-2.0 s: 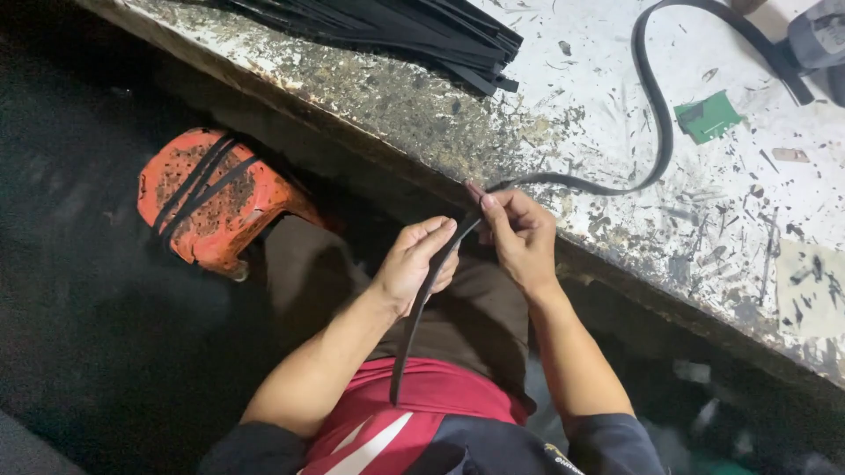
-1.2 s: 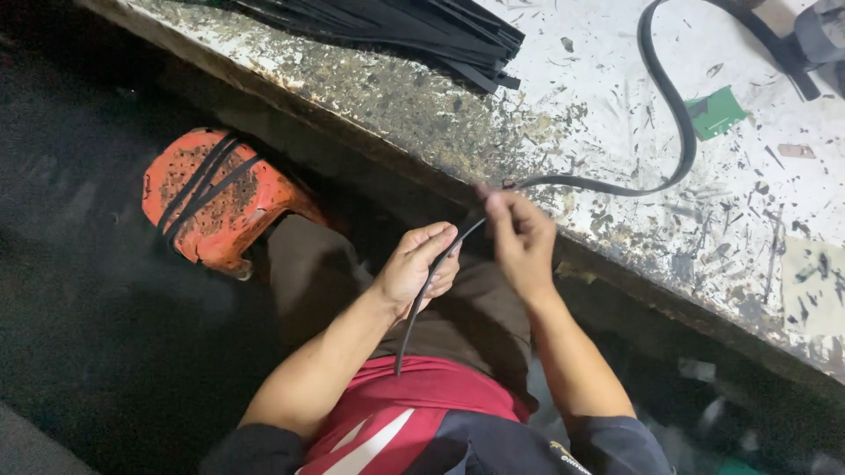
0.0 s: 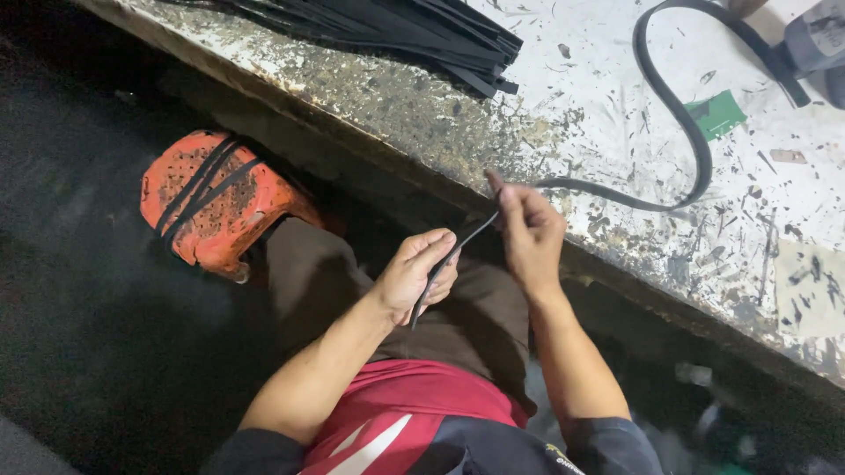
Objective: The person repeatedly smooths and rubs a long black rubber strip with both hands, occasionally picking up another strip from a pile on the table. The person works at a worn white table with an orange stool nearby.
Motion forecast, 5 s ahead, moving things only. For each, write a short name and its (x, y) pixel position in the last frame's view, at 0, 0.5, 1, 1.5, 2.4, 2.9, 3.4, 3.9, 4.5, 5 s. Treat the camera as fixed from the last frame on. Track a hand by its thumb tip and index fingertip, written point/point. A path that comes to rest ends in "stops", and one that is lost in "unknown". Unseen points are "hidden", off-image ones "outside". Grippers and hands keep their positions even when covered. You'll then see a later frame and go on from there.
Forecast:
long black rubber strip: (700, 187) (700, 182) (716, 175) (709, 174) (711, 170) (710, 170) (712, 169) (712, 185) (701, 174) (697, 178)
small maroon sandpaper piece: (495, 182) (485, 188) (461, 206) (467, 205) (441, 238) (431, 248) (449, 220) (475, 192) (487, 192) (478, 205)
left hand: (455, 238)/(453, 260) (456, 235)/(458, 258) (454, 230)/(451, 253) (459, 232)/(458, 255) (446, 235)/(456, 242) (455, 219)/(451, 242) (456, 223)/(452, 248) (431, 252)/(427, 276) (451, 252)/(455, 257) (438, 262)/(449, 274)
right hand: (497, 183)/(481, 189) (496, 194)/(487, 204) (466, 213)/(454, 213) (477, 212)/(467, 221) (451, 244)/(439, 230) (440, 256)/(432, 240) (452, 225)/(444, 223) (483, 201)/(469, 209) (496, 205)/(485, 205) (488, 214)/(482, 219)

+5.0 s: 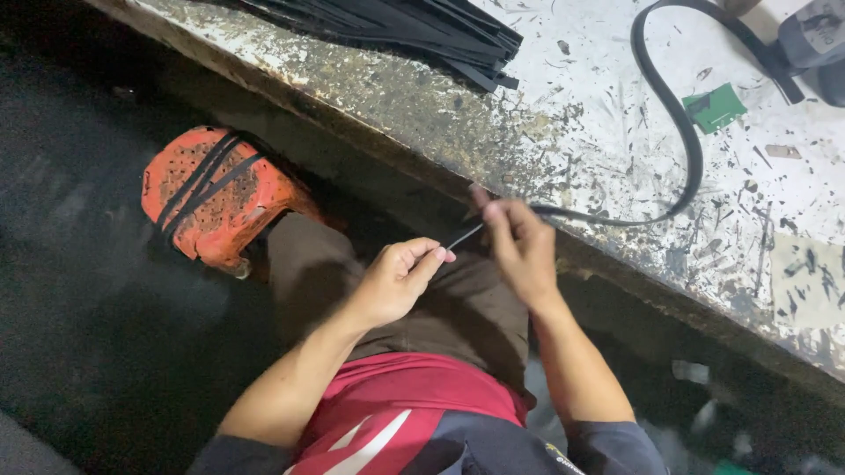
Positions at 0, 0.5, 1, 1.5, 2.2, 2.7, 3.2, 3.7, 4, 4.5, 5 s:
long black rubber strip: (695, 169) (624, 155) (490, 170) (213, 307) (188, 293) (193, 219) (247, 231) (254, 221) (257, 222) (238, 227) (195, 192)
small maroon sandpaper piece: (479, 198) (503, 215) (486, 204) (315, 248) (165, 271) (236, 139) (308, 187) (320, 217) (306, 214) (266, 214) (281, 140)
left hand: (440, 255)/(451, 267) (445, 276)/(444, 257) (354, 316)/(352, 267) (29, 429)/(37, 401) (49, 408)/(41, 398) (116, 337)/(100, 334) (232, 242)/(218, 231) (234, 243)/(208, 245) (235, 242)/(221, 246) (223, 228)/(214, 235) (137, 233)/(132, 225)
right hand: (489, 207)/(483, 212) (509, 216)/(499, 231) (495, 193)/(482, 176) (316, 243)/(314, 239) (163, 266)/(163, 276) (238, 136)/(236, 147) (308, 185)/(306, 191) (323, 214)/(320, 221) (309, 211)/(306, 217) (266, 210)/(259, 216) (281, 123)/(273, 130)

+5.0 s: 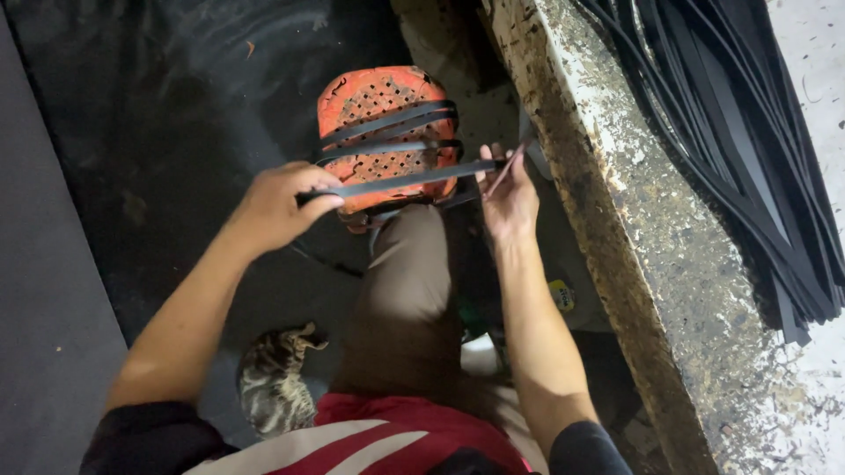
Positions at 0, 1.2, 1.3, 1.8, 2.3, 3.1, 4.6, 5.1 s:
long black rubber strip: (407, 179) (402, 99) (408, 99) (371, 141) (371, 141) hidden hidden hidden
small maroon sandpaper piece: (506, 169) (509, 312) (513, 317) (684, 389) outside outside outside outside
left hand: (341, 198)/(340, 185) (396, 129)/(410, 108) (399, 140)/(417, 117) outside outside (799, 281)/(822, 266) outside outside
right hand: (519, 155)/(508, 156) (516, 318)/(506, 322) (520, 323)/(509, 328) (691, 414)/(686, 396) outside outside outside outside

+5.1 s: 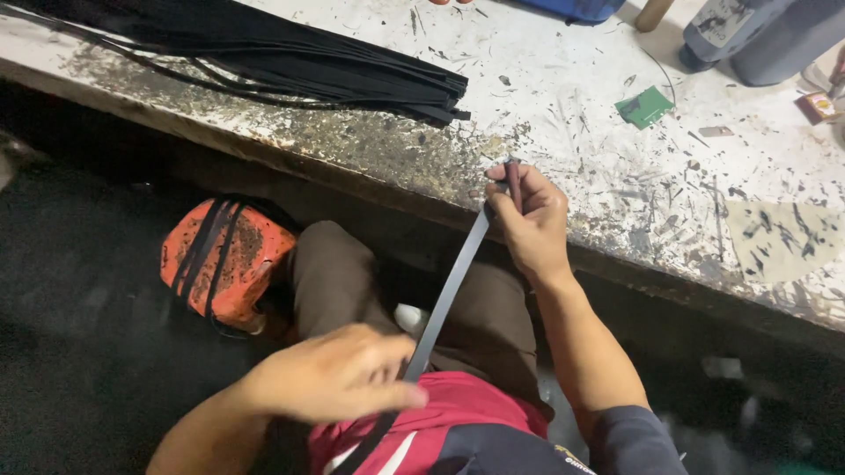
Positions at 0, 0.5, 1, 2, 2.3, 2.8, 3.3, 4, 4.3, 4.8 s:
long black rubber strip: (370, 442) (368, 380) (355, 360) (364, 391) (366, 380) (388, 393) (400, 399) stops
small maroon sandpaper piece: (514, 183) (542, 205) (350, 391) (473, 253) (494, 191) (479, 189) (459, 209) (496, 189) (473, 190) (460, 208)
left hand: (416, 404)/(397, 382) (470, 188)/(480, 196) (461, 145)/(468, 158) (438, 171)/(446, 166) (453, 176)/(459, 164) (456, 227)/(467, 212) (449, 213)/(462, 198) (450, 218)/(464, 206) (447, 216)/(461, 204) (444, 214)/(456, 202)
right hand: (483, 188)/(485, 172) (521, 198)/(506, 196) (345, 415)/(322, 408) (481, 243)/(441, 258) (502, 199)/(490, 188) (489, 193)/(479, 181) (462, 212)/(468, 208) (501, 197)/(509, 199) (474, 194)/(480, 199) (468, 212)/(473, 216)

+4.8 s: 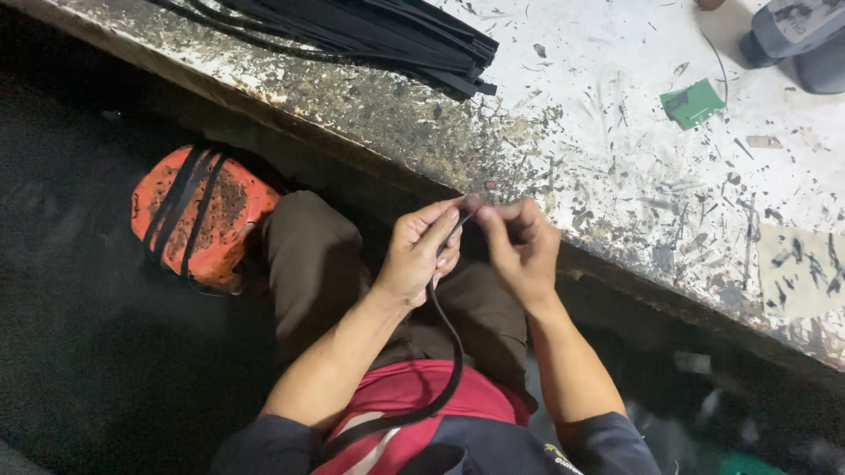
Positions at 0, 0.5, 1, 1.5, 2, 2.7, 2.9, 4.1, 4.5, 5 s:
long black rubber strip: (389, 421) (391, 416) (392, 419) (392, 409) (394, 415) (397, 416) (400, 416) (402, 410) (404, 390) (405, 395)
small maroon sandpaper piece: (475, 206) (465, 225) (472, 192) (449, 223) (458, 215) (487, 190) (444, 225) (467, 202) (454, 219) (471, 209)
right hand: (484, 213)/(490, 217) (469, 229)/(479, 230) (477, 191)/(474, 188) (452, 229)/(452, 216) (456, 223)/(456, 211) (490, 196)/(488, 182) (452, 226)/(451, 216) (471, 205)/(465, 197) (459, 226)/(450, 216) (470, 217)/(462, 201)

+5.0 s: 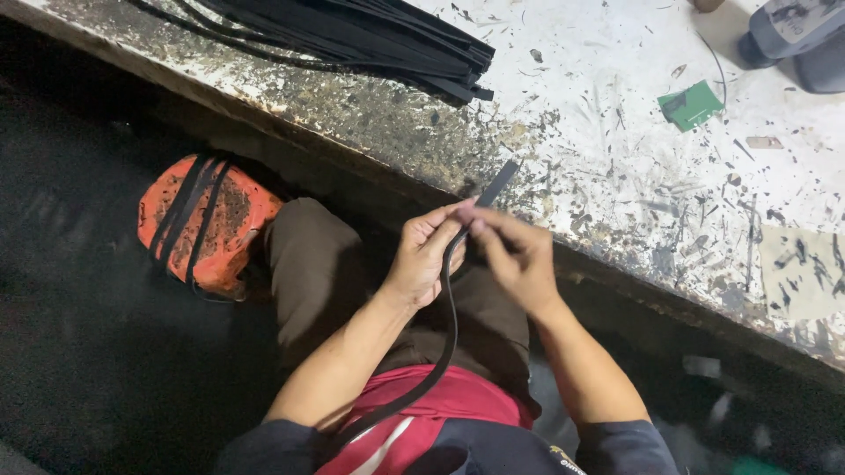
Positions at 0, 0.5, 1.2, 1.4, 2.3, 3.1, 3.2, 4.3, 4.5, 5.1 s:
long black rubber strip: (403, 401) (407, 413) (410, 410) (411, 408) (368, 392) stops
small maroon sandpaper piece: (466, 215) (493, 192) (442, 241) (485, 189) (502, 182) (507, 197) (519, 194) (453, 219) (499, 181) (479, 196)
right hand: (465, 222)/(457, 207) (498, 201)/(488, 184) (442, 250)/(435, 238) (491, 192)/(481, 180) (504, 183)/(497, 171) (513, 204)/(510, 191) (523, 203)/(520, 189) (459, 225)/(454, 215) (504, 183)/(497, 178) (479, 201)/(473, 191)

